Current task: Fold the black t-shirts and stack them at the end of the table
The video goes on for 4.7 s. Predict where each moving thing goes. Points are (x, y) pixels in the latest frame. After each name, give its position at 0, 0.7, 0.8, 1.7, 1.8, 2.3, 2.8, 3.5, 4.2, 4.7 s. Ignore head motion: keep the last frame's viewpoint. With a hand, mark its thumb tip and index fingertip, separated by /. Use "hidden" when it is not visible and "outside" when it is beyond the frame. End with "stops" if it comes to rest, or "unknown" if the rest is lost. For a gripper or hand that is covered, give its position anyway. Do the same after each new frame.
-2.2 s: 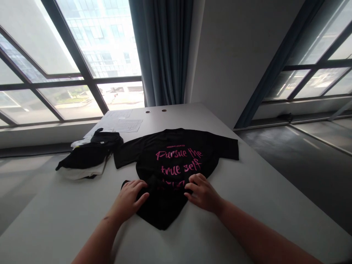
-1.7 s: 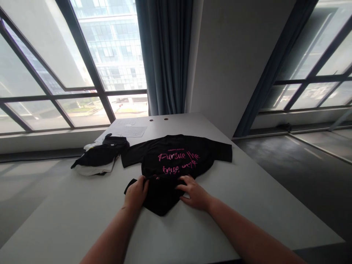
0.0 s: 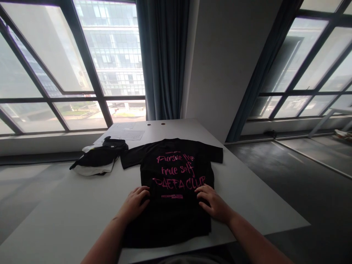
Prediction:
black t-shirt with pink lettering: (176, 179) (176, 180) (176, 182) (173, 184) (173, 185) (175, 189) stops
left hand: (147, 200)/(150, 198) (141, 191)/(139, 196) (140, 191)/(138, 196) (131, 180)/(129, 187) (132, 174)/(131, 176) (140, 162)/(139, 158) (134, 163)/(131, 159) stops
right hand: (200, 204)/(197, 201) (207, 192)/(206, 194) (216, 193)/(214, 195) (200, 159)/(198, 155) (200, 157)/(200, 154) (217, 158)/(219, 154) (223, 156)/(223, 154) (221, 159)/(222, 156) (221, 154)/(223, 153) (215, 147)/(211, 144)

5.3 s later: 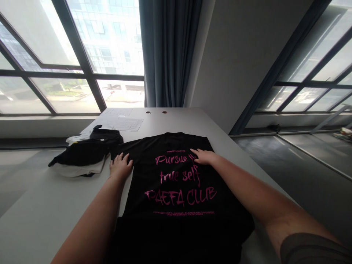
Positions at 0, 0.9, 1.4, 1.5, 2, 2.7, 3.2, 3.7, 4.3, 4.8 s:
left hand: (131, 160)/(128, 154) (131, 160)/(128, 155) (143, 159)/(141, 151) (143, 157)/(141, 150) (153, 142)/(145, 139) (160, 137)/(157, 135) (171, 148)/(168, 142) (171, 148)/(167, 142) (164, 155)/(165, 148) (157, 157)/(156, 150)
right hand: (194, 160)/(191, 148) (199, 148)/(200, 143) (198, 143)/(200, 139) (198, 142)/(199, 138) (197, 138)/(198, 135) (192, 139)/(193, 134) (176, 169)/(175, 158) (208, 177)/(207, 166) (218, 176)/(217, 167) (223, 175)/(222, 167)

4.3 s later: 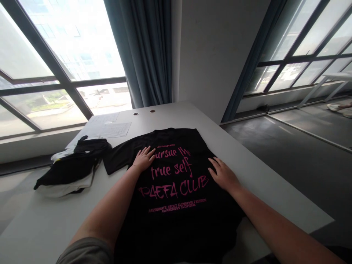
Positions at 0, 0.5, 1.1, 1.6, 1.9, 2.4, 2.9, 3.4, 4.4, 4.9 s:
left hand: (155, 155)/(155, 148) (148, 159)/(147, 152) (145, 178)/(147, 167) stops
right hand: (210, 167)/(209, 159) (215, 165)/(214, 157) (217, 162)/(215, 157) (214, 157)/(212, 152) (209, 160)/(205, 152) (212, 159)/(210, 152) (189, 145)/(189, 138) (188, 147)/(188, 140) (192, 144)/(193, 139) (191, 150)/(191, 148)

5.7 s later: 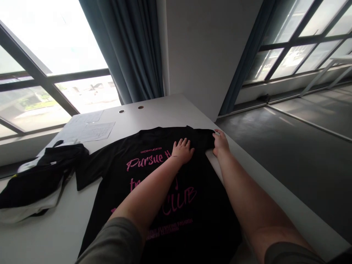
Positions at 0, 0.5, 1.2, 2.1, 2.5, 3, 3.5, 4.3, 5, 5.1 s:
black t-shirt with pink lettering: (155, 199) (155, 200) (155, 199) (153, 199) (155, 199) (155, 199) (156, 198) (159, 198) (163, 193) (163, 194)
left hand: (194, 150)/(191, 142) (199, 151)/(197, 142) (196, 147)/(190, 139) (187, 142)/(180, 135) (179, 138)/(175, 132) (167, 136)/(168, 132) (172, 139)/(171, 132) (92, 179)/(86, 174) (87, 170)/(85, 164) (85, 168)/(83, 161)
right hand: (213, 133)/(213, 130) (208, 135)/(208, 132) (213, 133)/(212, 128) (214, 138)/(213, 129) (202, 137)/(197, 121) (179, 155)/(176, 144) (181, 151)/(182, 141) (182, 151)/(183, 141) (188, 148)/(186, 141) (188, 148)/(186, 141)

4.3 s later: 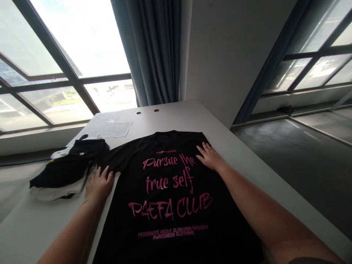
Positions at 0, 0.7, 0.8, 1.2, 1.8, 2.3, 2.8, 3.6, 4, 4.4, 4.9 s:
left hand: (111, 172)/(106, 167) (107, 163)/(105, 157) (106, 162)/(104, 155) (117, 152)/(117, 139) (145, 155)/(144, 149) (152, 143)/(148, 139) (148, 146)/(142, 141) (133, 162)/(134, 158) (151, 150)/(149, 143) (163, 142)/(159, 138) (140, 139)/(137, 136)

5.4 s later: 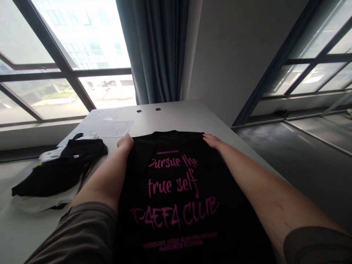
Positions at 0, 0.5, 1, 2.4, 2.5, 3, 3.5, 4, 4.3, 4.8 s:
black t-shirt with pink lettering: (174, 205) (170, 203) (170, 203) (169, 202) (169, 202) (169, 202) (169, 211) stops
left hand: (132, 138)/(129, 138) (134, 137)/(131, 135) (152, 140)/(149, 135) (123, 236)/(124, 213) (122, 238)/(123, 214) outside outside outside outside outside
right hand: (203, 137)/(202, 134) (192, 138)/(194, 132) (183, 145)/(186, 138) (224, 246)/(211, 220) (233, 249)/(220, 226) outside outside outside outside outside

